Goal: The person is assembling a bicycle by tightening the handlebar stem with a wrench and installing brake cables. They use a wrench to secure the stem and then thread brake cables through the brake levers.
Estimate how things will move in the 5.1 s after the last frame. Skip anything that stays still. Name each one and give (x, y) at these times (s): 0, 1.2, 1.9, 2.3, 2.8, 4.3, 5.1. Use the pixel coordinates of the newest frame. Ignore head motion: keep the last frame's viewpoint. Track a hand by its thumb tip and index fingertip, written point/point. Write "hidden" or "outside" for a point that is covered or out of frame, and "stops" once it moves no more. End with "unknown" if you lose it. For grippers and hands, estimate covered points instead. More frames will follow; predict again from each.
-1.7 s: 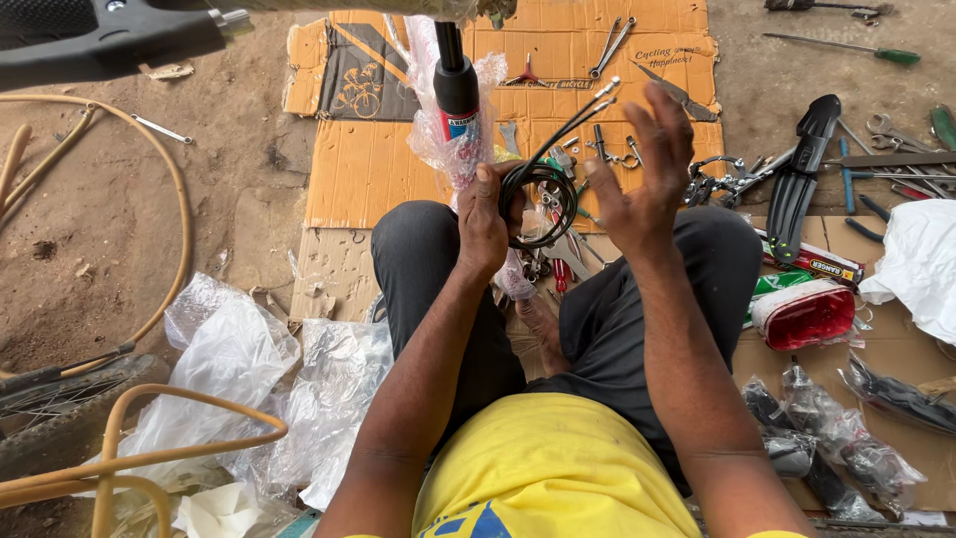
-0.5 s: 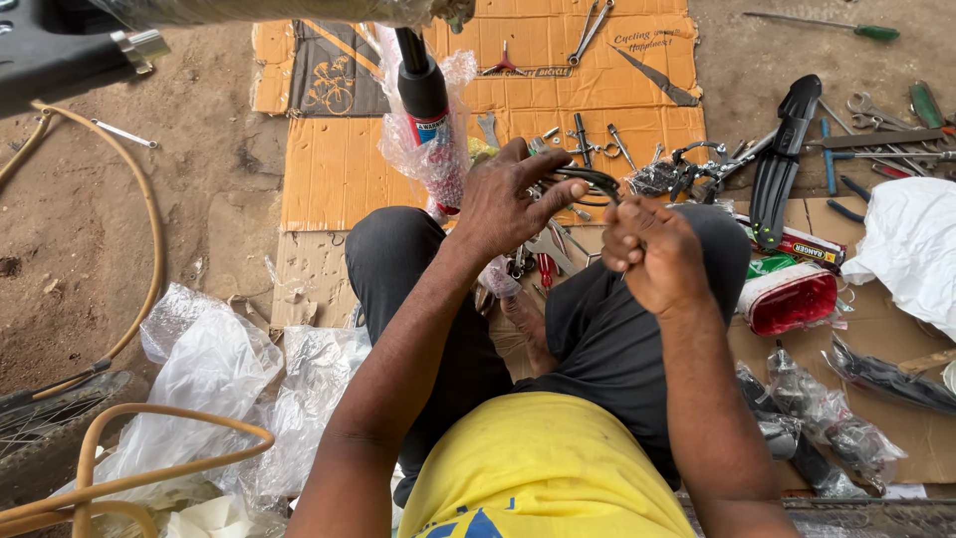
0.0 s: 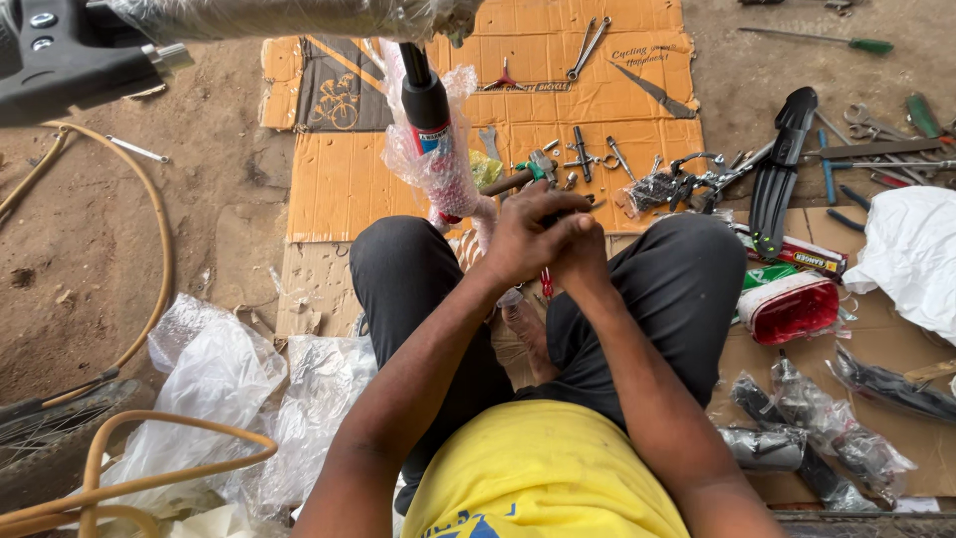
short black brake cable: hidden (523, 143) (413, 196) (387, 259) (339, 249) (331, 324) (295, 331)
long black brake cable: hidden (522, 142) (413, 246) (385, 249) (493, 377) stops
plastic-wrapped handlebar with black grips and brake levers: (441, 18) (441, 18) (441, 18) (441, 18) (441, 18) outside outside
left hand: (571, 207)/(572, 191) (515, 173)/(532, 153) (260, 195)/(254, 169) (304, 262)/(252, 240) (348, 288)/(340, 269) (77, 111)/outside (94, 85)/outside
right hand: (552, 222)/(552, 221) (563, 173)/(560, 155) (547, 210)/(544, 200) (498, 260)/(490, 238) (407, 158)/(402, 115) (119, 142)/(158, 143) (106, 141)/(140, 144)

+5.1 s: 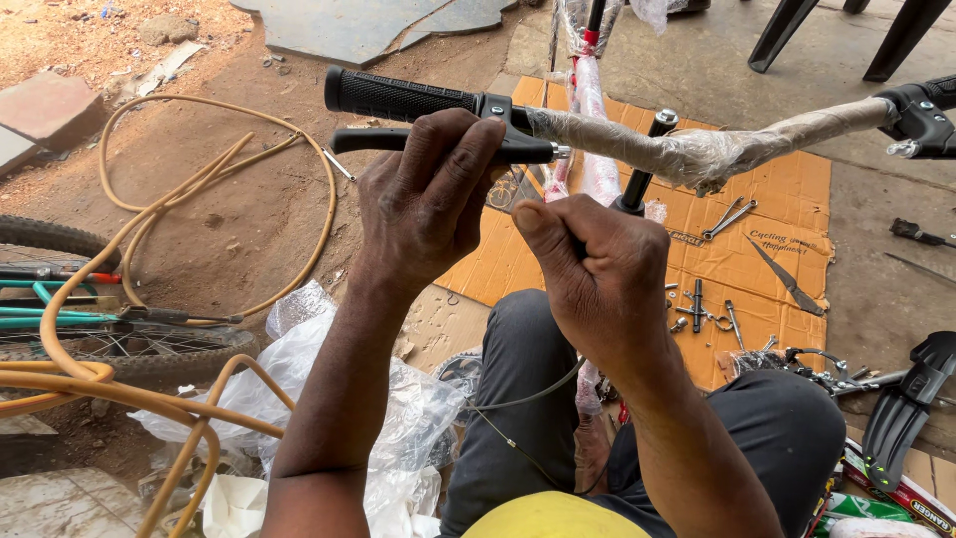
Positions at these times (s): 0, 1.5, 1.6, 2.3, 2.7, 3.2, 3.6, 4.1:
short black brake cable: (568, 377) (594, 254) (591, 259) (582, 269) (577, 268) (578, 268) (567, 272) (551, 266)
left hand: (506, 160)/(495, 121) (552, 146)/(545, 120) (544, 150)/(542, 120) (552, 126)/(547, 116) (538, 126)/(526, 132) (540, 124)/(530, 110) (555, 143)/(544, 123) (494, 106)/(482, 60)
right hand: (522, 203)/(526, 208) (584, 166)/(577, 168) (578, 163)/(578, 163) (565, 145)/(572, 152) (564, 145)/(571, 150) (576, 138)/(582, 152) (572, 144)/(579, 158) (554, 134)/(534, 131)

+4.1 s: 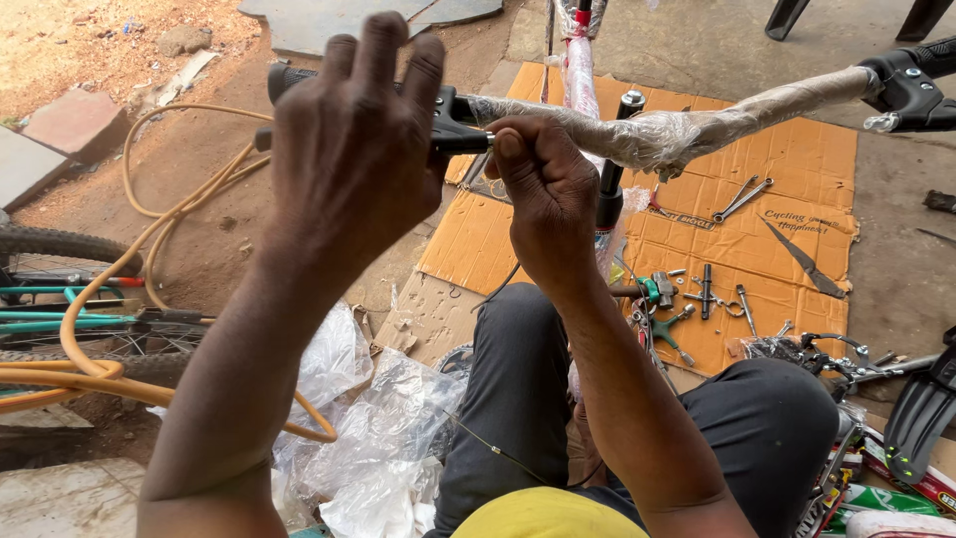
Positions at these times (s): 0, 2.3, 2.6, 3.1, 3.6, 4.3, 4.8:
short black brake cable: (512, 273) (765, 266) (666, 265) (771, 304) (647, 332) (608, 329) (700, 370)
plastic-wrapped handlebar with black grips and brake levers: (665, 142) (711, 163) stops
left hand: (446, 110)/(428, 64) (740, 280)/(737, 257) (767, 339)/(757, 326) (747, 354)/(763, 319) (686, 371)/(704, 345) (652, 355)/(669, 320) (686, 373)/(715, 356)
right hand: (507, 138)/(491, 134) outside outside (806, 298)/(825, 273) (708, 357)/(722, 338) (934, 479)/(908, 462) (906, 375)/(927, 354)

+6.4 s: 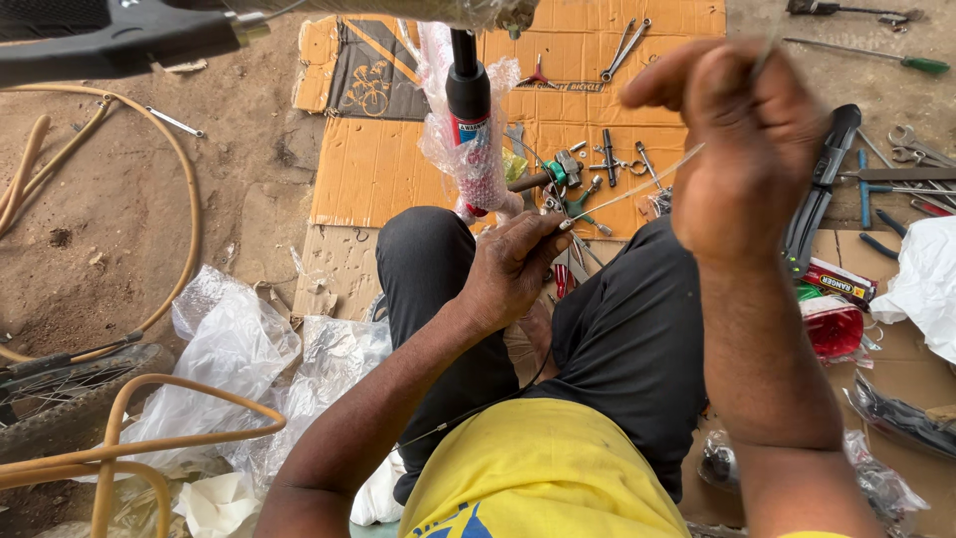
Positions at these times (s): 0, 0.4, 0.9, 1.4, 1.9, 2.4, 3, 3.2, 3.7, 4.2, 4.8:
short black brake cable: (568, 224) (542, 181) (521, 191) (468, 36) (482, 114) (463, 67) stops
long black brake cable: (532, 381) (532, 381) (532, 381) (532, 381) (532, 381) (437, 415) (477, 289) (445, 271) (436, 237) (424, 267) (429, 317)
plastic-wrapped handlebar with black grips and brake levers: (500, 9) (500, 9) (500, 9) outside hidden hidden hidden hidden hidden (497, 12) (497, 12)
left hand: (569, 241)/(568, 224) (558, 222)/(560, 205) (457, 152)/(439, 124) (211, 65)/outside (244, 46)/(185, 7) (414, 188)/(395, 174) (377, 276)/(379, 286) (103, 255)/(106, 258) (230, 245)/(233, 246) (407, 285)/(409, 274) (615, 280)/(611, 268)
right hand: (657, 112)/(626, 90) (559, 168)/(545, 155) (536, 204)/(521, 177) (324, 22)/(320, 19) (420, 92)/(421, 68) (444, 421)/(445, 410) (499, 312)/(495, 292) (539, 302)/(536, 286) (562, 275)/(559, 256) (579, 271)/(575, 251) (665, 234)/(646, 216)

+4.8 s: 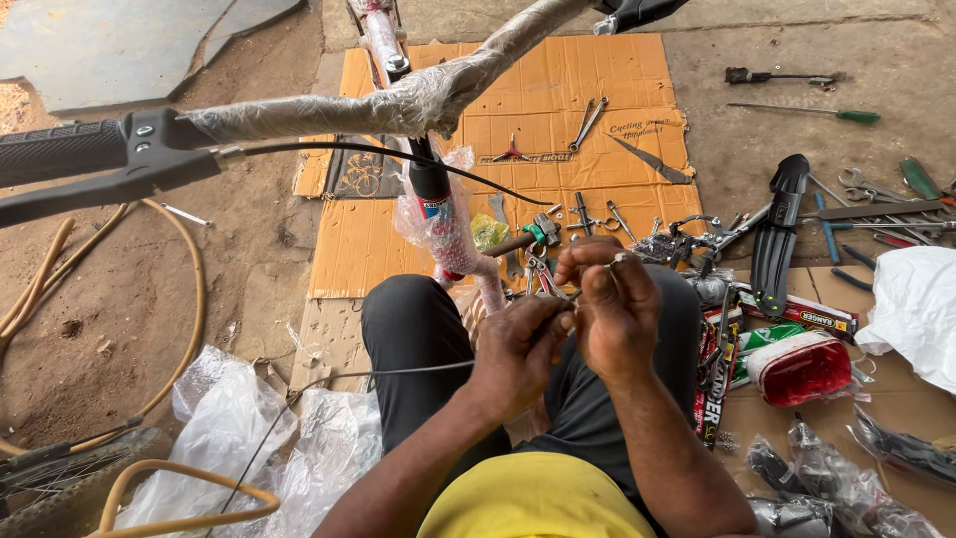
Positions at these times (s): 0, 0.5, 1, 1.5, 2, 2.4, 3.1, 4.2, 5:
long black brake cable: (411, 371) (492, 390) (525, 339) (540, 301) (542, 288) (549, 294) (546, 298) (539, 309) (533, 324)
plastic-wrapped handlebar with black grips and brake levers: (426, 102) (426, 102) (421, 94) (431, 96) (429, 99) (436, 93) (417, 99) (417, 78) (407, 93)
left hand: (571, 319)/(567, 307) (565, 240)/(556, 233) (640, 31)/outside (661, 10)/outside (654, 4)/outside (579, 54)/(578, 15) (606, 28)/(599, 16) (566, 33)/(544, 46) (586, 36)/outside
right hand: (602, 272)/(584, 257) (559, 262)/(549, 250) (704, 60)/(702, 55) (694, 51)/(677, 62) (674, 46)/(658, 53) (615, 58)/(600, 62) (612, 66)/(597, 72) (608, 63)/(592, 63) (603, 65)/(589, 63)

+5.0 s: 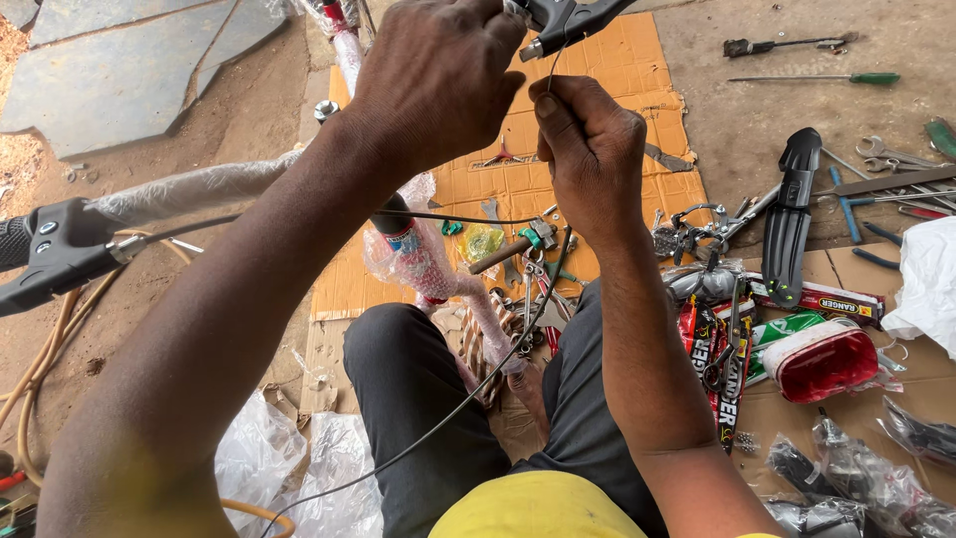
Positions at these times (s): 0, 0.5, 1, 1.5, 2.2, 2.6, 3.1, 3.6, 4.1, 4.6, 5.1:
long black brake cable: (466, 400) (464, 398) (466, 397) (466, 384) (477, 373) (478, 372) (487, 358) (480, 368) (481, 372) (468, 381) (466, 385)
plastic-wrapped handlebar with black grips and brake levers: (347, 149) (346, 148) (349, 145) (357, 140) (361, 142) (357, 147) (369, 137) (360, 150) (357, 155) (357, 144) (352, 141)
left hand: (525, 71)/(513, 29) (549, 62)/(525, 32) (541, 54)/(520, 38) (529, 60)/(535, 23) (550, 39)/(536, 34) (550, 47)/(534, 30) (541, 51)/(557, 39) (558, 50)/(550, 18) (542, 65)/(535, 30) (539, 64)/(507, 58) (530, 56)/(526, 30)
right hand: (544, 100)/(532, 97) (543, 97)/(530, 96) (543, 95)/(530, 96) (559, 89)/(537, 87) (562, 99)/(538, 101) (558, 100)/(534, 101) (575, 89)/(547, 93) (567, 99)/(541, 106) (557, 103)/(532, 110) (554, 101)/(532, 110) (610, 78)/(565, 77)

